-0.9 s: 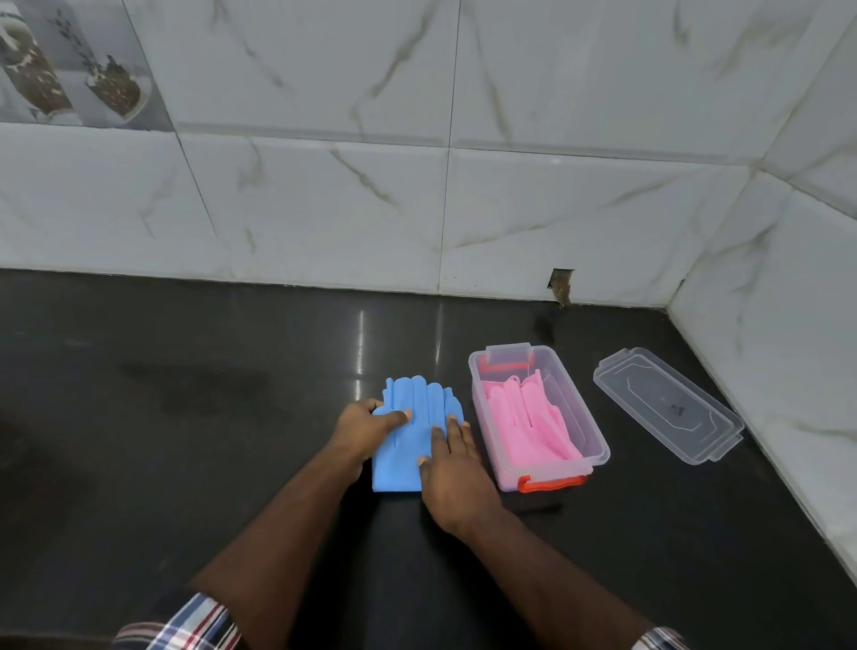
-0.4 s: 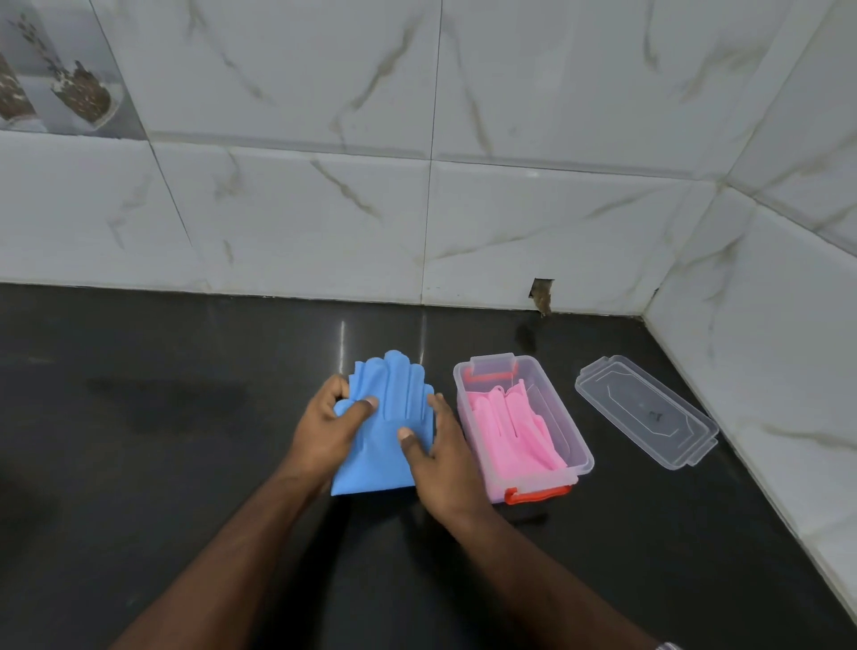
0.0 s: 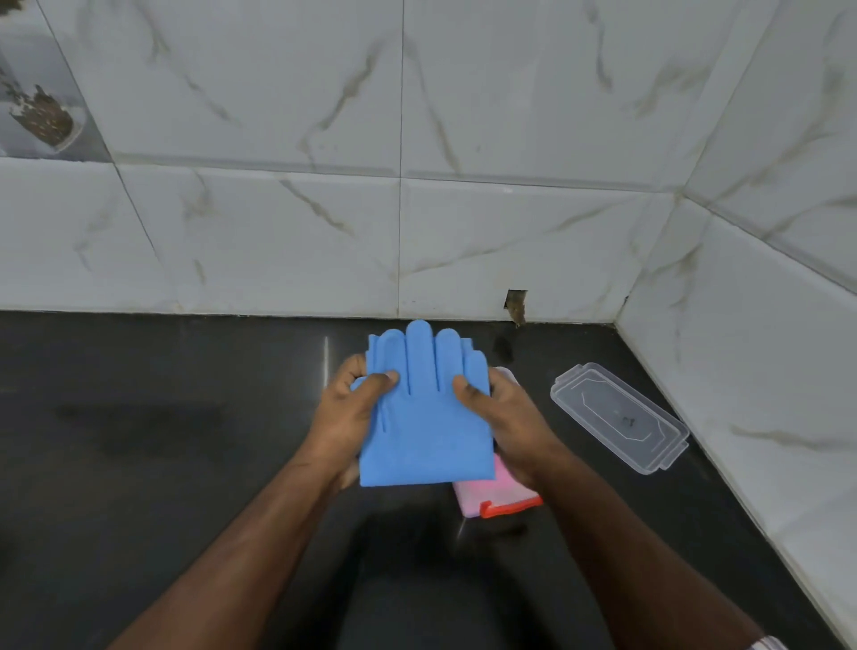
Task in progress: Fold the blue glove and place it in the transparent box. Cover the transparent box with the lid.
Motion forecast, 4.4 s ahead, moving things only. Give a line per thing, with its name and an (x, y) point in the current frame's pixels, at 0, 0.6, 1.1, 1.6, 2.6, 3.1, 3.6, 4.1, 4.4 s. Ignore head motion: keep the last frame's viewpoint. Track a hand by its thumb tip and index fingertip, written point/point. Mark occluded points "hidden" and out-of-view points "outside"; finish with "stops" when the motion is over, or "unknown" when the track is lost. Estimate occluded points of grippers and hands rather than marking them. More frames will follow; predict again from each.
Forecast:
blue rubber glove: (424, 409) (502, 429) (481, 436) (469, 450) (472, 441) (466, 437) (452, 434) (440, 425) (440, 425)
transparent box with red latches: (495, 480) (495, 480) (495, 480) (495, 480) (480, 443) (468, 441) (440, 441) (441, 434) (441, 434)
left hand: (398, 376)/(393, 373) (475, 391)/(456, 392) (457, 400)/(444, 406) (450, 409)/(438, 411) (455, 454)/(445, 412) (423, 421)/(420, 409) (434, 407)/(426, 393) (569, 413)/(563, 396) (552, 402)/(544, 388)
right hand: (452, 382)/(446, 374) (512, 399)/(517, 378) (491, 413)/(500, 390) (486, 421)/(492, 407) (500, 466)/(490, 417) (500, 411)/(490, 396) (477, 400)/(463, 382) (589, 449)/(591, 428) (590, 449)/(590, 455)

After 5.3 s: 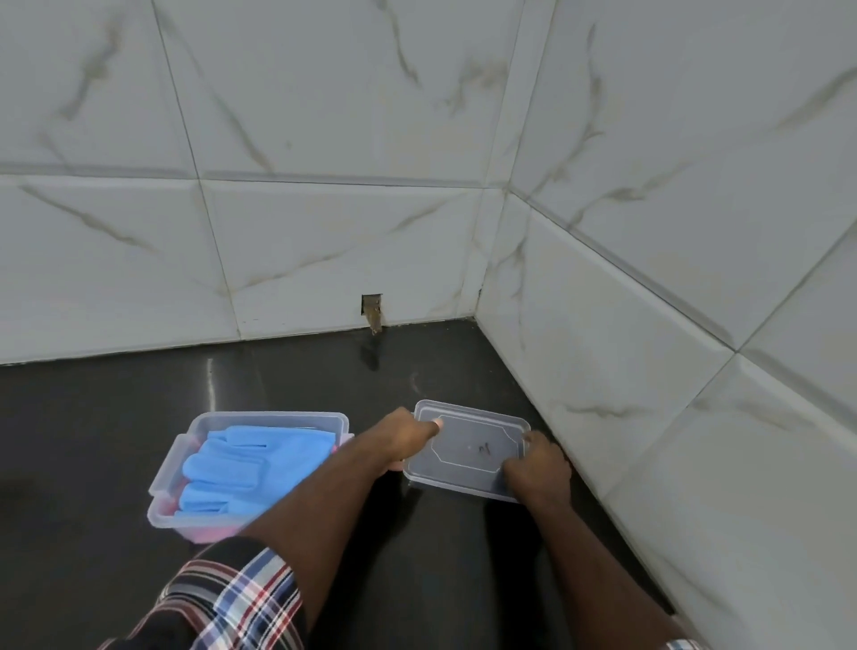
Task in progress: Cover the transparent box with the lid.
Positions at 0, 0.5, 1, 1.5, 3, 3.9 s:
blue rubber glove: (254, 469) (254, 469) (254, 469) (225, 478) (219, 483) (232, 397)
transparent box with red latches: (250, 476) (250, 476) (250, 476) (225, 498) (214, 498) (233, 405)
transparent plastic lid: (467, 450) (369, 390) (268, 459) (241, 464) (235, 464) (248, 393)
left hand: (440, 420)/(411, 421) (285, 330)/(294, 349) (172, 458)/(186, 429) (159, 462)/(152, 433) (209, 456)/(215, 417) (228, 429)/(224, 397)
right hand: (509, 468)/(520, 448) (436, 378)/(434, 371) (341, 452)/(338, 411) (302, 434)/(293, 403) (238, 466)/(251, 424) (266, 424)/(265, 399)

